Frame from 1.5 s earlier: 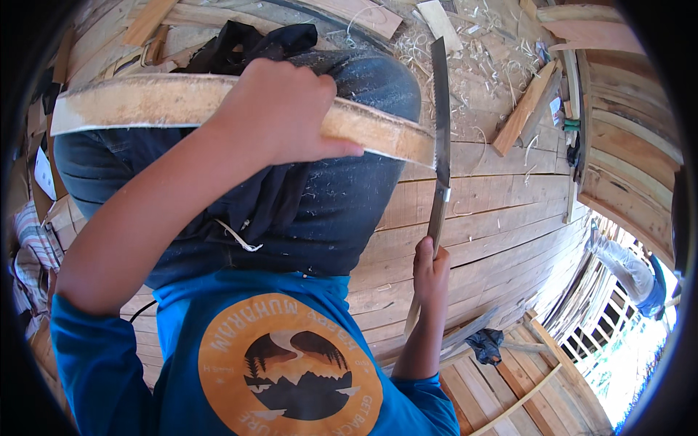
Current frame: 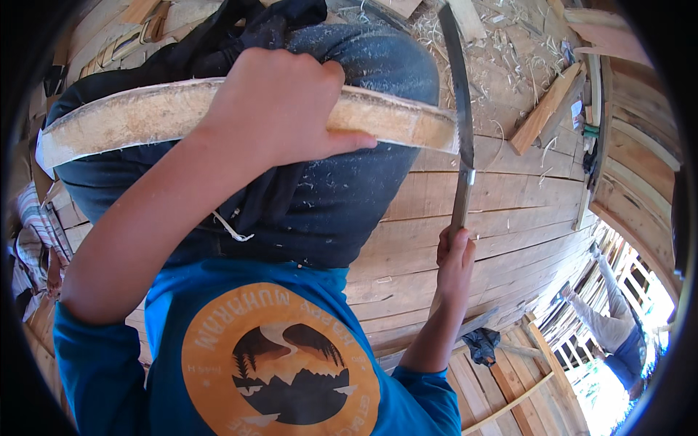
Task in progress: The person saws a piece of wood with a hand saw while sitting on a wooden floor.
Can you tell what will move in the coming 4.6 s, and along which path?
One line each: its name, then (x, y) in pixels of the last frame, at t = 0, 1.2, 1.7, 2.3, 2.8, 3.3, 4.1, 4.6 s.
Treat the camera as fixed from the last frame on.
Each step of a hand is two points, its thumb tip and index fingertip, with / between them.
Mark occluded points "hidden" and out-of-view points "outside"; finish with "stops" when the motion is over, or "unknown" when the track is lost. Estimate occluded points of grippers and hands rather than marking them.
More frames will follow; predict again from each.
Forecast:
long pale wooden plank: (251, 109) (249, 96) (245, 89) (249, 89) (251, 91) (248, 92) (242, 90) (250, 83)
long-handled hand saw: (467, 169) (465, 204) (464, 199) (459, 211) (458, 207) (457, 192) (451, 223) (450, 230)
left hand: (357, 137)/(304, 92) (364, 130)/(311, 79) (358, 132)/(307, 81) (360, 129)/(307, 77) (363, 131)/(312, 80) (364, 128)/(315, 77) (362, 128)/(308, 77) (361, 134)/(309, 81)
right hand: (464, 225)/(442, 250) (457, 249)/(434, 267) (455, 250)/(430, 261) (444, 256)/(424, 263) (442, 253)/(423, 263) (441, 238)/(421, 254) (435, 262)/(413, 271) (430, 270)/(413, 275)

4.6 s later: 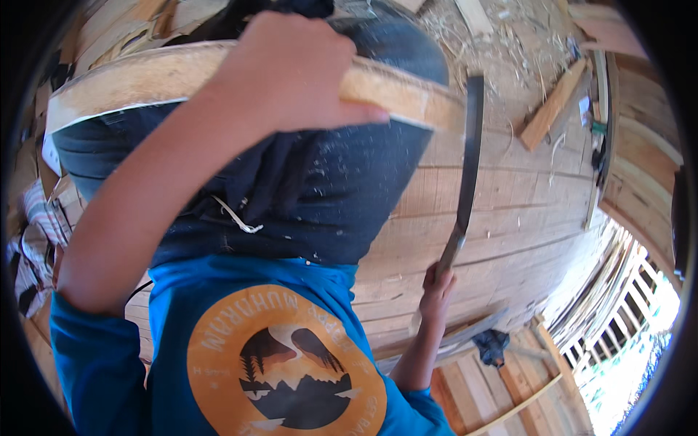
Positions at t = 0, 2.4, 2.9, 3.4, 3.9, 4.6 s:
long pale wooden plank: (258, 72) (250, 54) (146, 3) hidden hidden outside
long-handled hand saw: (461, 225) (451, 229) (446, 92) (451, 48) (445, 16) (461, 21)
left hand: (371, 122)/(317, 70) (364, 115)/(316, 66) outside unknown
right hand: (442, 265)/(424, 272) (427, 271)/(407, 274) (437, 163)/(407, 188) (419, 111)/(404, 142) (415, 84)/(410, 122) (438, 82)/(407, 119)

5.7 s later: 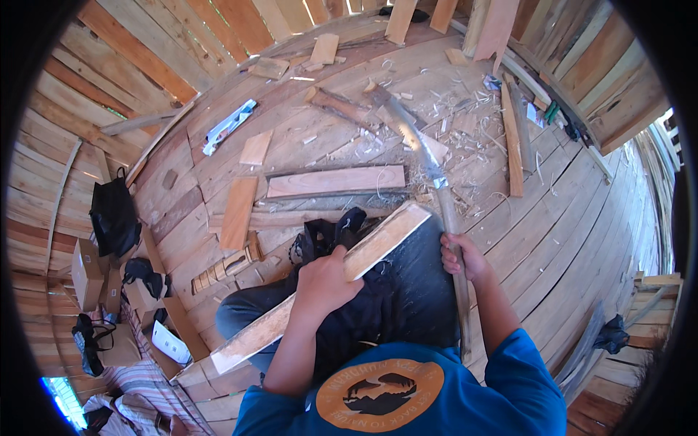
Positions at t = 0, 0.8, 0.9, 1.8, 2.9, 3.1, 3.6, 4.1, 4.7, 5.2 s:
long pale wooden plank: (325, 284) (336, 288) (336, 289) (343, 287) (342, 286) stops
long-handled hand saw: (438, 180) (458, 242) (462, 245) (486, 249) (476, 242) (456, 226) (480, 245) (482, 242) stops
left hand: (361, 280)/(345, 259) (392, 277)/(371, 253) (392, 277)/(371, 255) (396, 270)/(370, 259) (397, 269)/(370, 260) (398, 270)/(370, 259) (399, 270)/(371, 263) (397, 268)/(372, 256) stops
right hand: (452, 228)/(447, 245) (479, 271)/(475, 285) (481, 273)/(477, 288) (503, 269)/(503, 285) (498, 266)/(499, 283) (481, 254)/(483, 271) (503, 271)/(507, 286) (502, 264)/(507, 280) stops

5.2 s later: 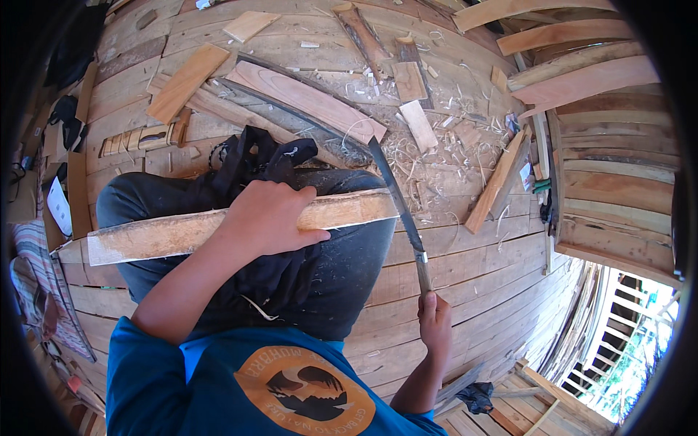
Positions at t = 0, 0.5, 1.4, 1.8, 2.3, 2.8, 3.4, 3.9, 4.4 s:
long pale wooden plank: (244, 225) (243, 226) (244, 204) (255, 206) (257, 210) (252, 212) (255, 210) stops
long-handled hand saw: (420, 252) (417, 254) (409, 236) (405, 244) (409, 264) (402, 243) (407, 250) (409, 291) (409, 291)
right hand: (429, 292)/(421, 311) (425, 288)/(413, 309) (414, 281)/(405, 298) (406, 285)/(393, 299) (412, 305)/(402, 318) (404, 297)/(394, 304) (404, 298)/(393, 308) (405, 329)/(392, 337) (404, 327)/(392, 333)

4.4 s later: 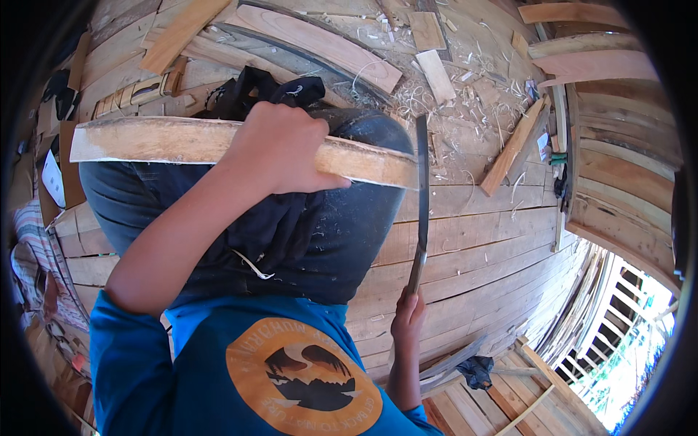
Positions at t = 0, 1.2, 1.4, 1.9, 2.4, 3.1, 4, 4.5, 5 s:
long pale wooden plank: (248, 145) (255, 153) (261, 150) (256, 147) (256, 153) (259, 153) (260, 167) (268, 163) (271, 162)
long-handled hand saw: (421, 250) (420, 217) (416, 255) (414, 244) (420, 213) (420, 238) (426, 216) (428, 234) (424, 201)
left hand: (337, 183)/(301, 144) (330, 185)/(301, 145) (332, 185)/(305, 145) (330, 183)/(301, 143) (331, 189)/(304, 146) (334, 191)/(302, 150) (334, 198)/(297, 158) (330, 198)/(299, 156) (331, 192)/(304, 149)
right hand: (413, 289)/(400, 295) (414, 266)/(398, 273) (406, 290)/(393, 293) (403, 278)/(390, 280) (413, 257)/(397, 263) (406, 282)/(391, 283) (416, 261)/(399, 267) (426, 284)/(408, 290) (417, 258)/(403, 267)

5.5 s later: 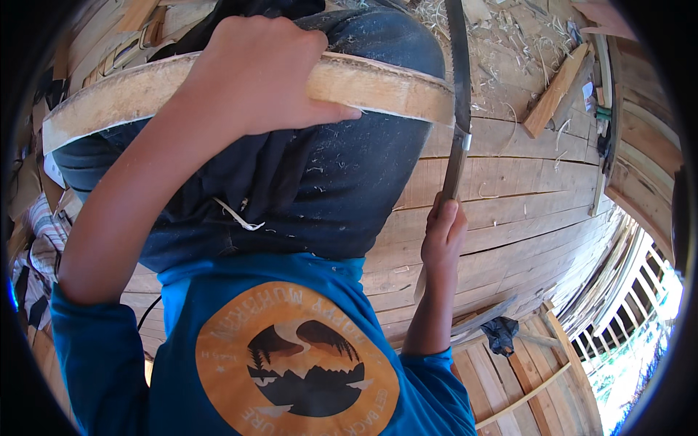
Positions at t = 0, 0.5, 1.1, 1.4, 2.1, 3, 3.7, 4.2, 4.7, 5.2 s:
long pale wooden plank: (249, 82) (251, 81) (245, 82) (255, 75) (258, 73) (214, 54) (252, 95) (251, 88) (300, 67) (230, 84)
long-handled hand saw: (461, 136) (463, 144) (457, 175) (459, 165) (448, 223) (454, 155) (451, 159) (451, 185) (429, 202) (435, 170)
left hand: (334, 115)/(295, 61) (336, 116)/(302, 58) (334, 113)/(295, 61) (339, 113)/(300, 62) (341, 122)/(301, 66) (343, 112)/(318, 48) (406, 106)/(416, 23) (414, 104)/(409, 16) (401, 96)/(397, 10) (349, 113)/(309, 57)
right hand: (450, 205)/(429, 216) (447, 218)/(426, 229) (443, 234)/(423, 240) (441, 231)/(423, 237) (420, 274)/(403, 274) (435, 218)/(406, 226) (444, 228)/(429, 240) (436, 251)/(418, 259) (421, 275)/(405, 278) (418, 236)/(401, 242)

